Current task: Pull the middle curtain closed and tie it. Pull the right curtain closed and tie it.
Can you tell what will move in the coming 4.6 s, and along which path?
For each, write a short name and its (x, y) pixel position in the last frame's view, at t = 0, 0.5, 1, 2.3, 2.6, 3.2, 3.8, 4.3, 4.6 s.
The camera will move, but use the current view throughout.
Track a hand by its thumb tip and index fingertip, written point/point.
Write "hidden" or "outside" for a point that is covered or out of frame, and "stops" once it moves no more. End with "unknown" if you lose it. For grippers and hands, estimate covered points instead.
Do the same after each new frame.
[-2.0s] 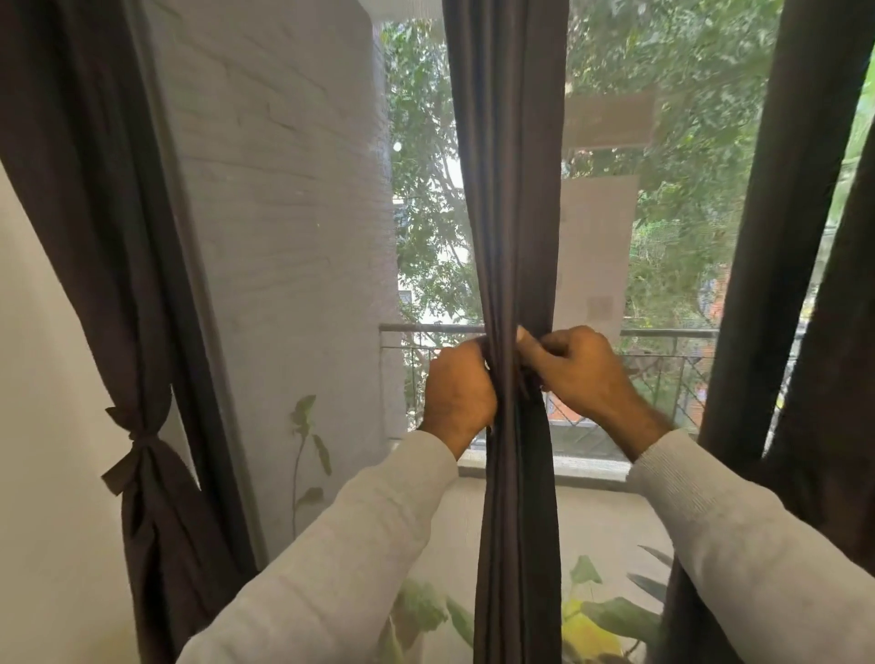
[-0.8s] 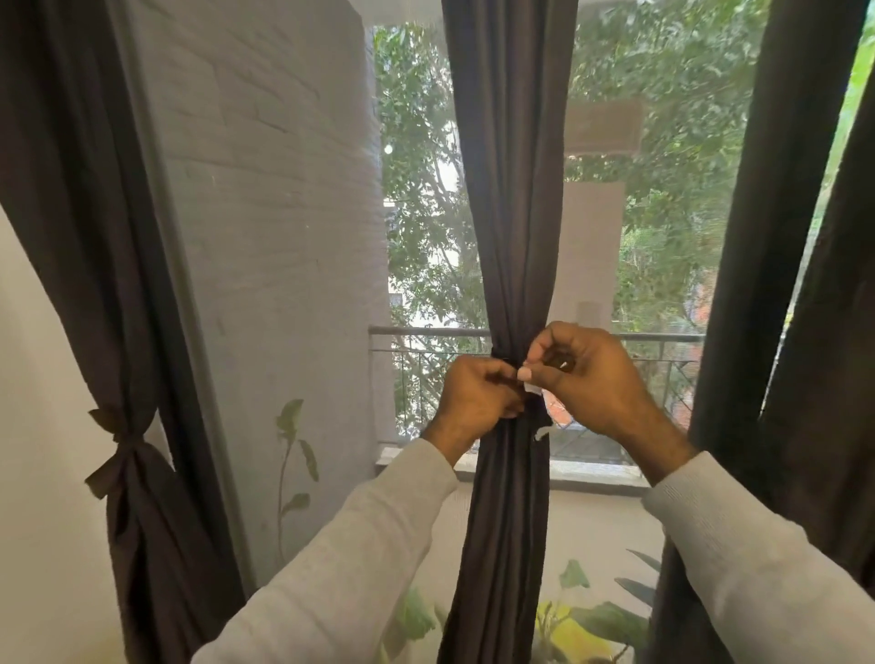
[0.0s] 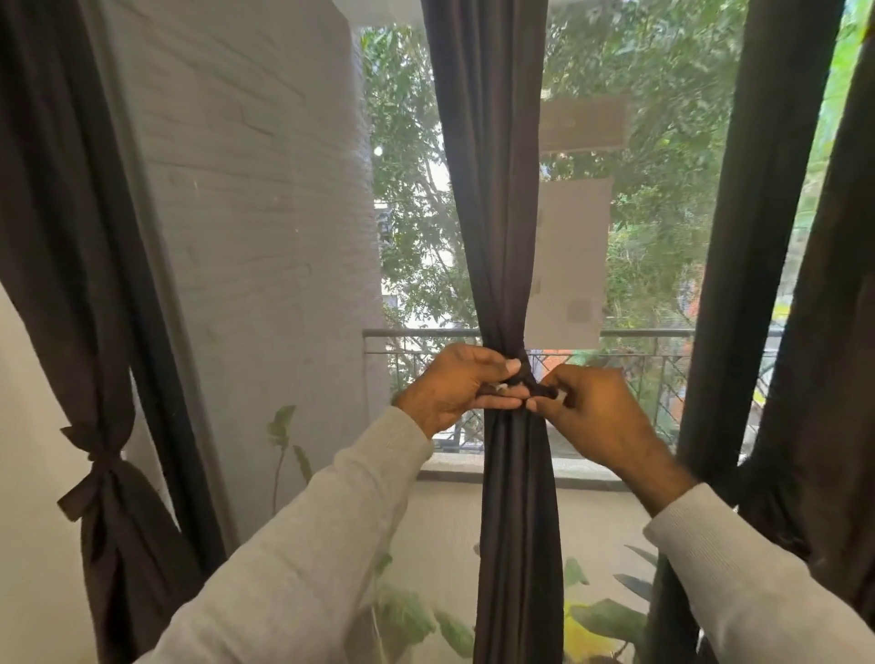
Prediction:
dark brown curtain: (505, 340) (518, 327) (508, 328) (489, 336) (485, 356) (459, 346) (441, 349) stops
left hand: (519, 370)/(516, 376) (522, 366)/(517, 363) (519, 384)/(534, 358) (482, 360)/(490, 371) (463, 377)/(452, 366) (438, 360)/(423, 350) (418, 400)/(400, 400) (555, 419)/(525, 444) (855, 349)/(802, 375)
right hand: (529, 404)/(540, 399) (550, 346)/(546, 349) (524, 345)/(542, 333) (500, 373)/(505, 392) (537, 367)/(543, 389) (519, 356)/(527, 380) (510, 370)/(532, 391) (702, 427)/(739, 459) outside

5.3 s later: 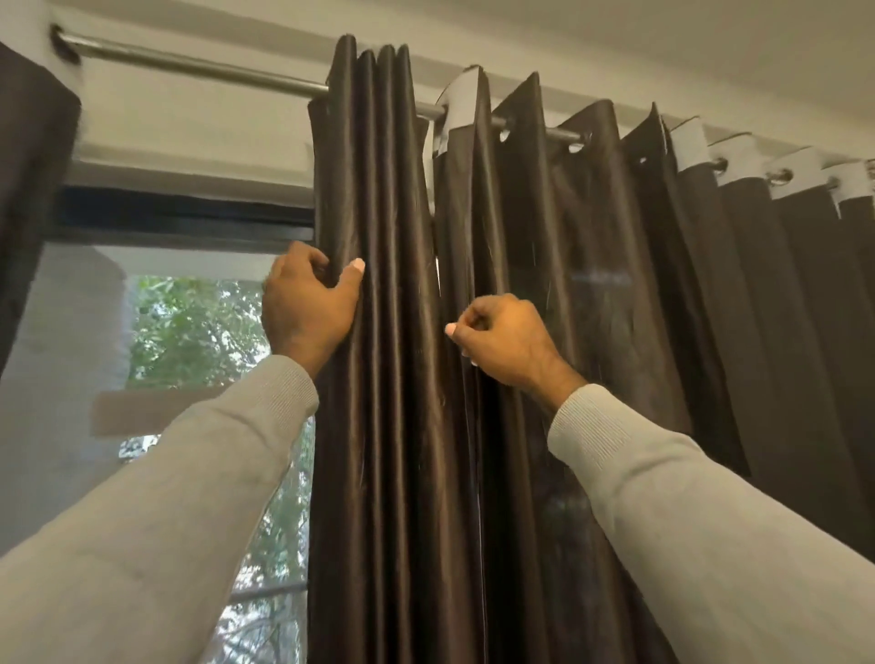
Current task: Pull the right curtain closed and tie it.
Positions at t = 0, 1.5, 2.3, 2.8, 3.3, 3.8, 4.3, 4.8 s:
dark brown curtain: (386, 356) (278, 313) (305, 393) (304, 574) (321, 626) (306, 634) (279, 657) (275, 655)
left hand: (361, 259)/(329, 269) (199, 201)/(231, 228) (282, 372)/(297, 375) (258, 619)/(274, 623) outside outside outside outside
right hand: (447, 323)/(460, 337) (250, 256)/(243, 229) (237, 291)/(278, 258) (242, 473)/(295, 433) (193, 585)/(213, 572) (262, 548)/(245, 580) outside outside

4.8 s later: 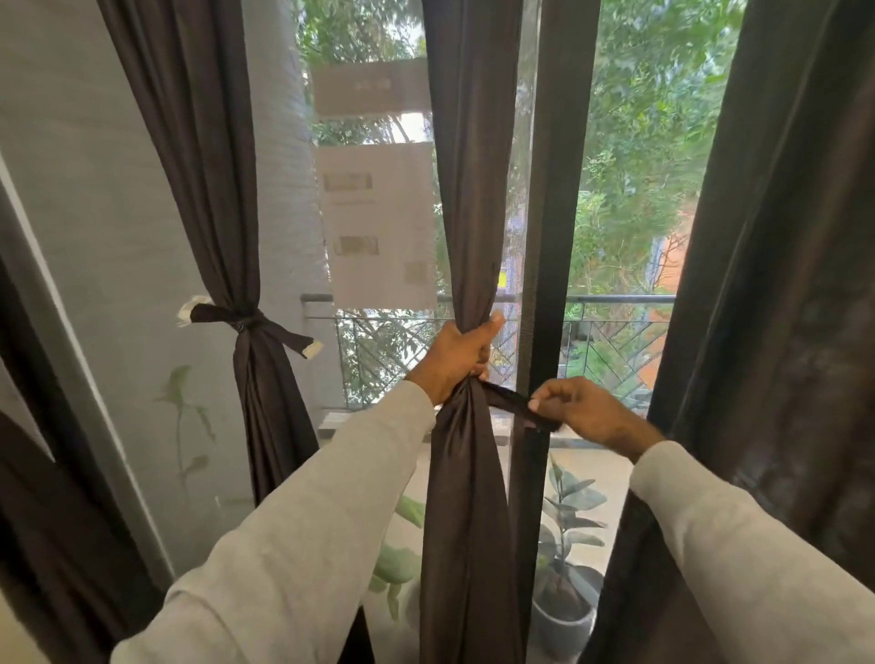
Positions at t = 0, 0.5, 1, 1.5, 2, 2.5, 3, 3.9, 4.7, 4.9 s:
dark brown curtain: (473, 322) (484, 330) (475, 348) (479, 352) (484, 355) (510, 357) (492, 351) (482, 304) (501, 307) (505, 307)
left hand: (503, 318)/(484, 343) (506, 302)/(515, 333) (524, 319)/(483, 326) (471, 405)/(446, 403) (470, 386)/(474, 399) (486, 396)/(486, 407) (464, 386)/(470, 396) (458, 411)/(471, 396) (465, 408)/(473, 401) (471, 406)/(466, 395)
right hand: (533, 405)/(534, 415) (545, 372)/(532, 382) (478, 374)/(504, 398) (491, 381)/(509, 398) (489, 396)/(508, 411) (506, 435)/(519, 423) (518, 443)/(502, 435) (425, 372)/(408, 339) (477, 380)/(458, 365) (485, 375)/(474, 358)

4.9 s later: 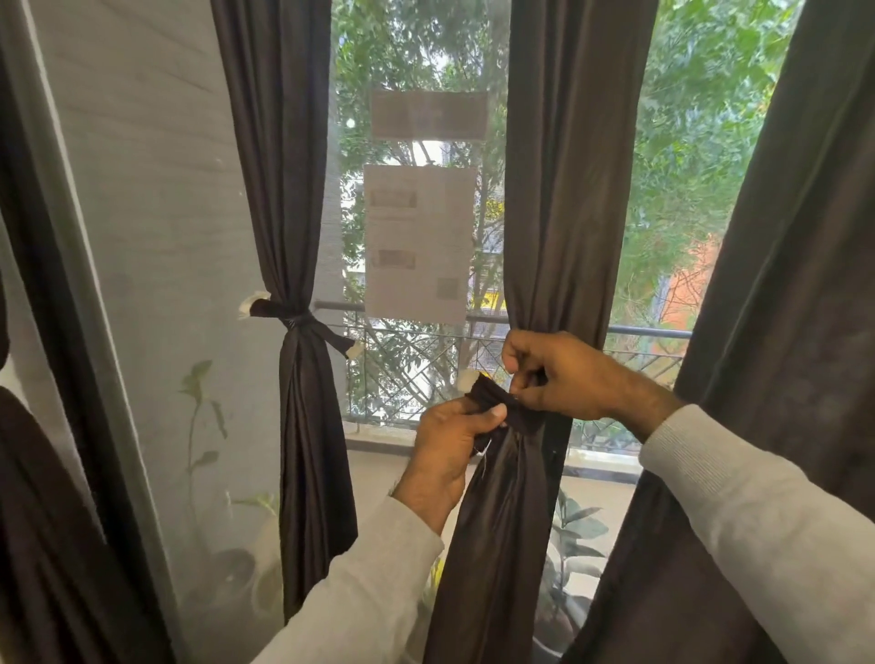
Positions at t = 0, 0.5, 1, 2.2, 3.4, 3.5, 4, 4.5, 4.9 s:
dark brown curtain: (547, 329) (536, 330) (532, 325) (521, 334) (520, 345) (526, 348) (500, 345) (495, 344) (491, 337)
left hand: (506, 420)/(502, 410) (491, 414)/(478, 409) (472, 395)/(473, 390) (497, 405)/(500, 388) (497, 413)/(491, 416) (503, 415)/(490, 429) (504, 396)/(494, 400) (499, 429)/(496, 365) (504, 386)/(486, 371)
right hand: (522, 392)/(516, 375) (504, 388)/(480, 377) (491, 370)/(487, 373) (490, 368)/(491, 361) (499, 390)/(492, 380) (514, 409)/(504, 395) (508, 412)/(502, 390) (512, 390)/(509, 383) (508, 388)/(508, 384)

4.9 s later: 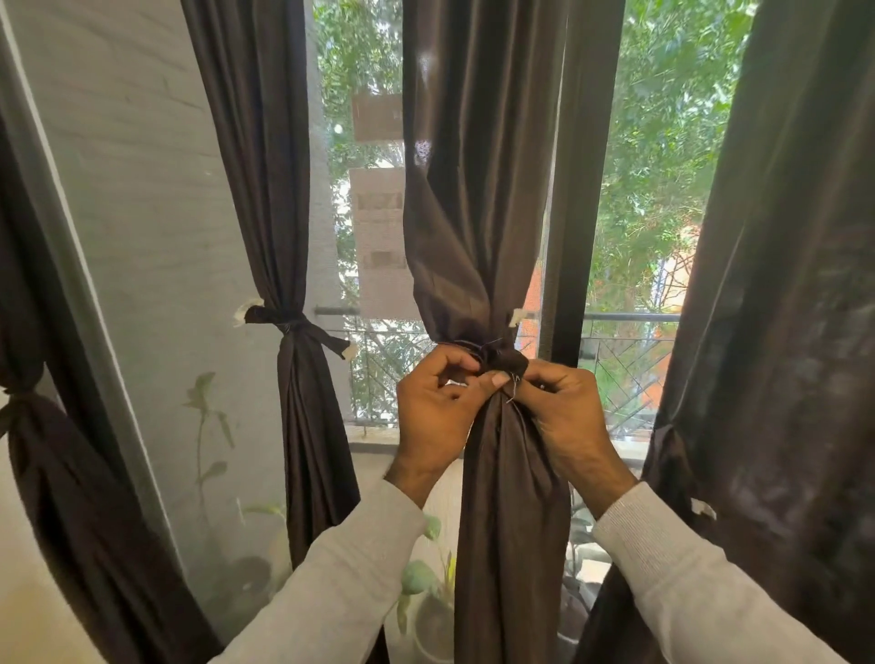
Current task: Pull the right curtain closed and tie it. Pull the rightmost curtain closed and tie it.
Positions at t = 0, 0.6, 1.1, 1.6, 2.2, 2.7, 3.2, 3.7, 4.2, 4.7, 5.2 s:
dark brown curtain: (481, 329) (496, 314) (498, 309) (496, 322) (497, 338) (490, 339) (487, 352) (486, 357) (479, 254) (486, 236) (486, 236)
left hand: (497, 376)/(478, 362) (463, 338)/(458, 349) (479, 334)/(487, 325) (491, 356)/(498, 314) (495, 402)/(492, 399) (484, 381)/(485, 361) (462, 391)/(461, 400) (455, 422)/(440, 423) (468, 220)/(461, 231) (478, 134)/(452, 198) outside/(829, 67)
right hand: (500, 378)/(500, 374) (503, 369)/(499, 354) (512, 339)/(508, 331) (503, 359)/(520, 364) (502, 390)/(498, 381) (508, 386)/(511, 380) (508, 376)/(505, 377) (527, 381)/(530, 387) (501, 205)/(516, 232) (580, 152)/(575, 200) outside

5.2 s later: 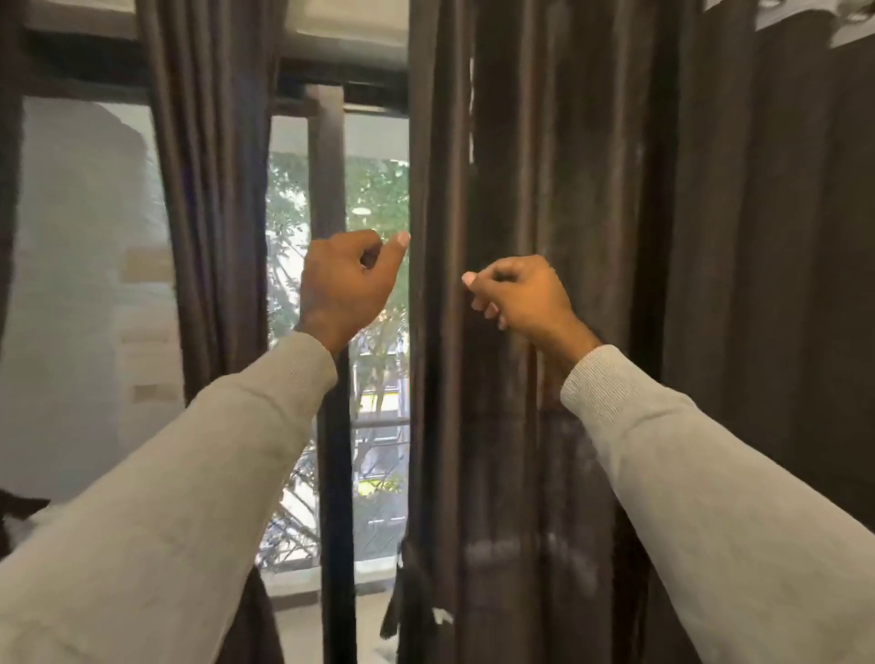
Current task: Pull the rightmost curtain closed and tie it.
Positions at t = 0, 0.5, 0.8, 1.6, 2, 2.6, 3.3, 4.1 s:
dark brown curtain: (520, 342) (520, 342) (518, 218) (497, 179) (513, 185) (485, 179) (469, 334) (453, 435)
left hand: (403, 228)/(364, 276) (483, 172)/(429, 153) (473, 141)/(429, 100) (470, 124)/(478, 106) (456, 113)/(453, 104) (480, 170)/(494, 163) (479, 353)/(488, 371) (506, 481)/(487, 466)
right hand: (467, 275)/(477, 300) (586, 212)/(594, 215) (588, 162)/(627, 120) (528, 120)/(519, 131) (619, 65)/(659, 20) (477, 3)/(456, 35) (493, 236)/(454, 260) (494, 387)/(485, 400)

